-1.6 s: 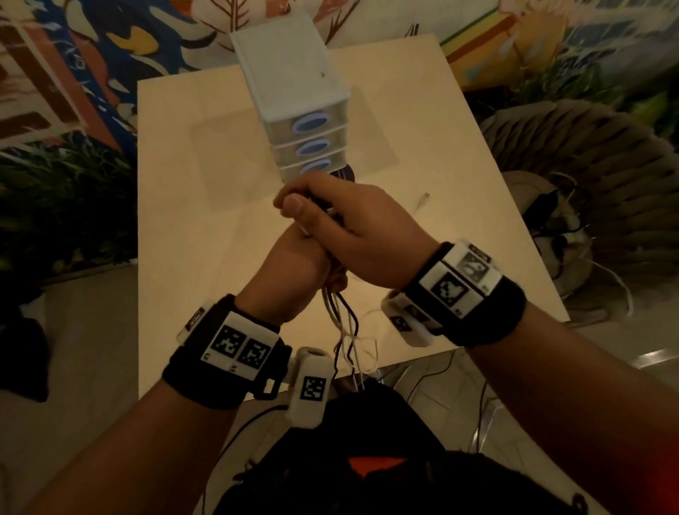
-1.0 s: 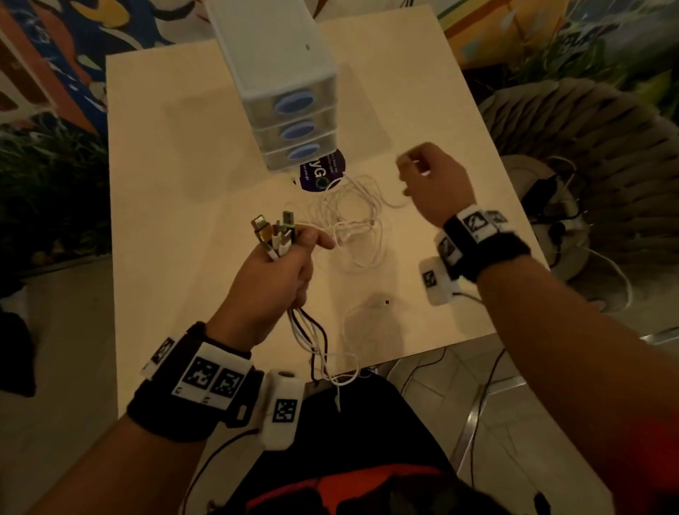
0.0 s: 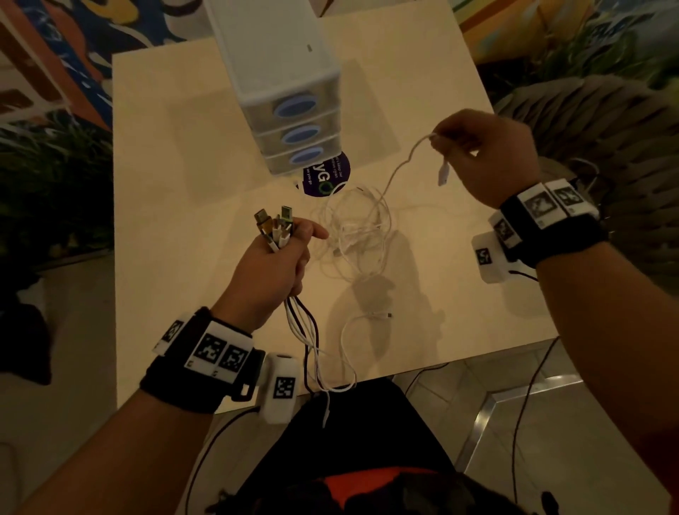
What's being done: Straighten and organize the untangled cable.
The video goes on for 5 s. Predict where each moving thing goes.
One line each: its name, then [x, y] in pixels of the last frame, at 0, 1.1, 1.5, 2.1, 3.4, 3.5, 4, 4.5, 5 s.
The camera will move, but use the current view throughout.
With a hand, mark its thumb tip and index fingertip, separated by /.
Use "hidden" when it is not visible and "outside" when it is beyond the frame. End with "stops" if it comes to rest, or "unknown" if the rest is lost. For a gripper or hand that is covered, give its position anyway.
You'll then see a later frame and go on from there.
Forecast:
bundle of black and white USB cables: [291, 295] [336, 256] [319, 257] [299, 253] [280, 243] [286, 242] [290, 238] [278, 240] [263, 240]
white USB cable: [371, 210] [384, 150] [360, 173] [343, 173] [314, 145] [313, 137] [284, 118] [254, 118] [248, 141]
left hand: [303, 223]/[323, 238] [366, 208]/[374, 225] [349, 201]/[345, 208] [323, 190]/[328, 193] [297, 176]/[295, 182] [314, 179]/[306, 185] [300, 158]/[302, 191] [271, 155]/[276, 186] [249, 153]/[257, 185]
right hand: [439, 142]/[439, 137] [422, 63]/[421, 65] [403, 178]/[400, 167] [377, 170]/[378, 164] [342, 86]/[335, 101] [338, 92]/[331, 107] [328, 208]/[319, 183] [334, 220]/[318, 203] [337, 166]/[336, 170]

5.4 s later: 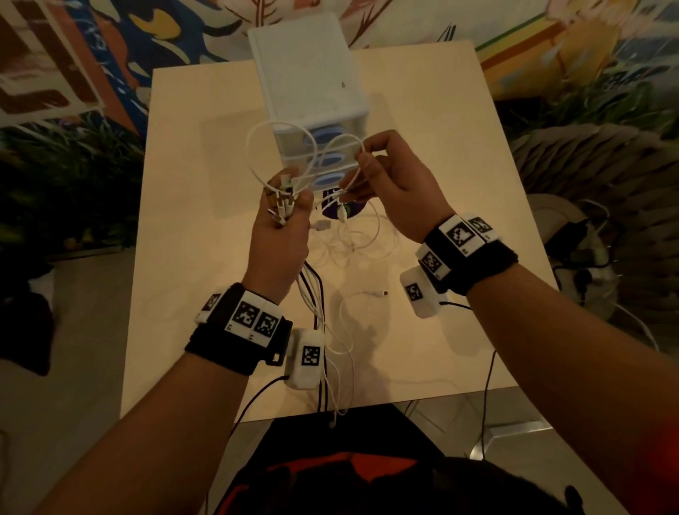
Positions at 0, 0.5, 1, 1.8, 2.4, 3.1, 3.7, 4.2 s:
bundle of black and white USB cables: [304, 265] [310, 272] [300, 270] [280, 265] [311, 280] [302, 263] [292, 259] [298, 272]
white USB cable: [316, 170] [308, 172] [289, 183] [304, 174] [357, 192] [308, 166] [304, 163] [327, 170]
left hand: [304, 192]/[299, 174] [323, 199]/[335, 218] [310, 190]/[332, 201] [275, 179]/[298, 180] [336, 213]/[345, 200] [297, 184]/[313, 198] [283, 183]/[303, 188] [313, 187]/[328, 210]
right hand: [362, 154]/[360, 158] [349, 208]/[328, 180] [335, 218]/[332, 225] [395, 142]/[390, 156] [363, 143]/[352, 163] [341, 227]/[362, 182] [378, 189]/[380, 211] [458, 232]/[450, 255]

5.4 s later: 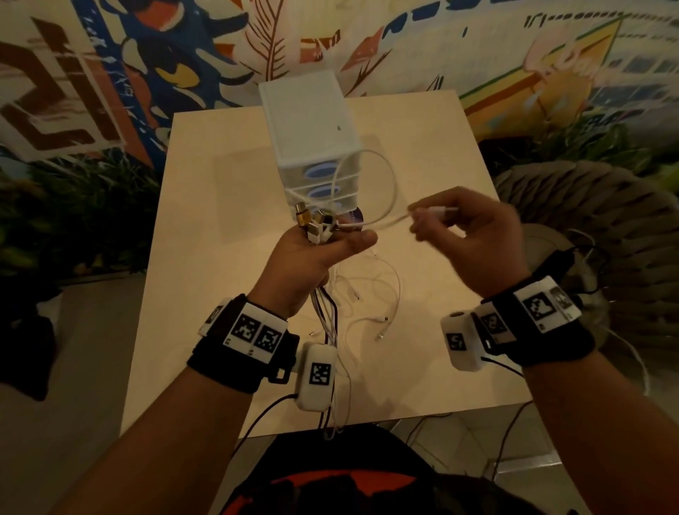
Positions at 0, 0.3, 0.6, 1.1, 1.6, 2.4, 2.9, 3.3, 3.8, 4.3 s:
bundle of black and white USB cables: [320, 289] [315, 303] [317, 309] [320, 295] [318, 303] [278, 305] [244, 329] [268, 359] [243, 312] [255, 330]
white USB cable: [369, 202] [375, 207] [379, 226] [351, 287] [359, 275] [386, 293] [344, 315] [322, 364] [336, 301] [344, 325]
left hand: [362, 236]/[358, 233] [358, 249]/[350, 261] [346, 265]/[347, 241] [328, 222]/[343, 232] [322, 223]/[331, 241] [252, 206]/[271, 230] [228, 224]/[241, 252] [345, 284]/[338, 315] [272, 234]/[239, 251] [279, 253]/[249, 269]
right hand: [416, 208]/[412, 207] [530, 113]/[511, 120] [489, 118]/[467, 128] [348, 237]/[351, 227] [356, 267]/[364, 269] [406, 306]/[416, 338] [378, 364]/[383, 373] [331, 305]/[326, 330] [422, 371]/[423, 391] [359, 459]/[365, 445]

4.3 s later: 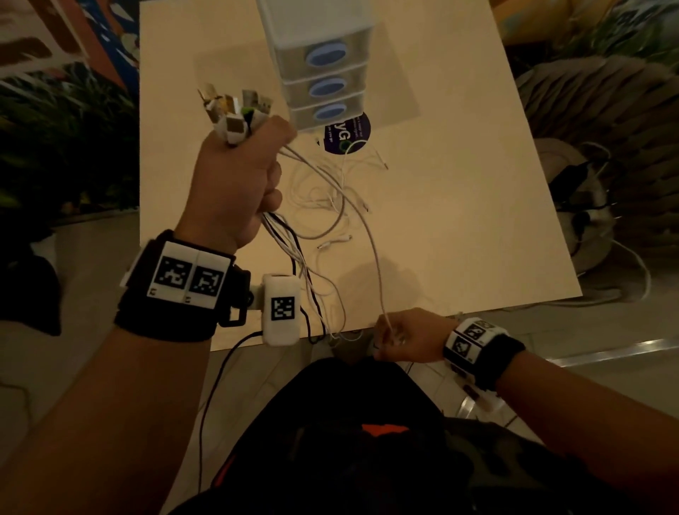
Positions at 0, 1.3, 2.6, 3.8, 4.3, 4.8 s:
bundle of black and white USB cables: [269, 218] [272, 218] [313, 226] [326, 207] [377, 216] [356, 197]
white USB cable: [361, 221] [348, 226] [378, 258] hidden hidden hidden
left hand: [290, 129]/[258, 144] [287, 99]/[254, 146] [339, 98]/[369, 105] [327, 9]/[306, 104] [399, 104]/[368, 139] [356, 87]/[375, 98]
right hand: [375, 354]/[379, 344] [371, 354]/[374, 351] [408, 323]/[388, 297] [407, 341]/[413, 331] [362, 3]/outside [306, 56]/outside

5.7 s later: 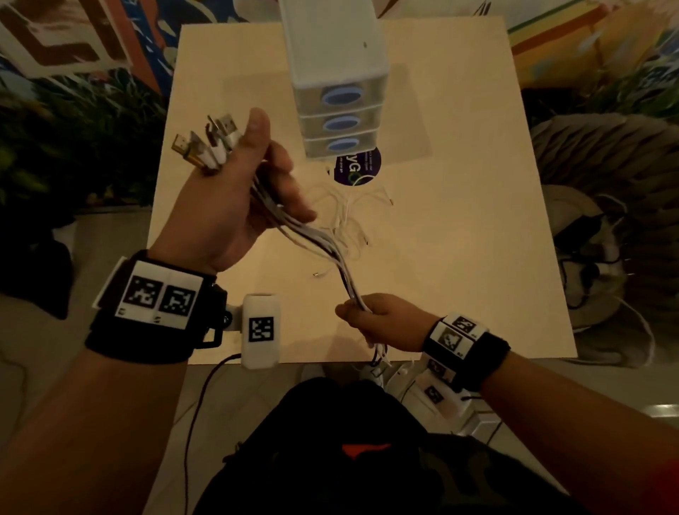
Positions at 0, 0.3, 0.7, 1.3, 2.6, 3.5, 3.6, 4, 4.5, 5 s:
bundle of black and white USB cables: [297, 227] [283, 257] [291, 271] [290, 271] [281, 257] [295, 237] [299, 236] [297, 228] [282, 223] [302, 244]
white USB cable: [348, 210] [348, 210] [347, 201] [370, 193] [332, 183] [331, 169] [331, 178] [334, 165] [346, 148] [343, 119]
left hand: [260, 118]/[284, 168] [261, 143]/[248, 198] [287, 174]/[264, 217] [292, 181]/[265, 218] [275, 177]/[291, 183] [307, 163]/[306, 152] [318, 151]/[323, 157] [284, 134]/[303, 165] [261, 131]/[278, 165] [345, 170]/[312, 161]
right hand: [335, 308]/[356, 331] [361, 234]/[367, 229] [386, 194]/[394, 191] [411, 188]/[425, 173] [355, 171]/[360, 167] [355, 104]/[351, 103] [337, 118]/[336, 114] [336, 228]/[325, 205] [391, 130]/[386, 131] [319, 99]/[308, 94]

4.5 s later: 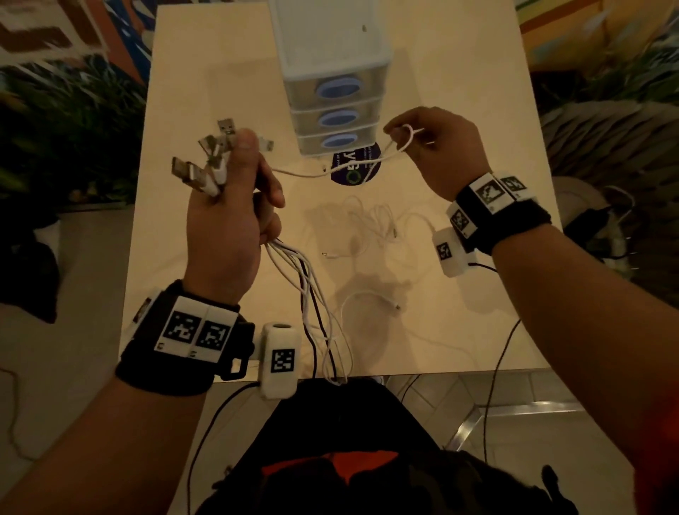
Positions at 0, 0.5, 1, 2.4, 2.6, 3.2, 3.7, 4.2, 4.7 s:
bundle of black and white USB cables: [276, 244] [298, 264] [300, 261] [282, 258] [269, 258] [272, 272] [281, 306] [320, 345] [300, 307]
white USB cable: [350, 165] [351, 139] [340, 160] [384, 152] [389, 190] [356, 273] [350, 292] [359, 303] [384, 287]
left hand: [247, 139]/[269, 178] [345, 179]/[307, 169] [344, 170]/[311, 151] [261, 155]/[278, 177] [237, 156]/[252, 177] [248, 160]/[256, 199] [292, 198]/[302, 239] [377, 277]/[380, 287] [302, 217]/[329, 210]
right hand: [395, 128]/[389, 129] [315, 100]/[301, 93] [298, 138]/[286, 124] [498, 146]/[474, 148] [526, 191]/[516, 210] [392, 385]/[396, 397] [396, 318]/[392, 312] [318, 217]/[325, 248] [367, 229]/[367, 240]

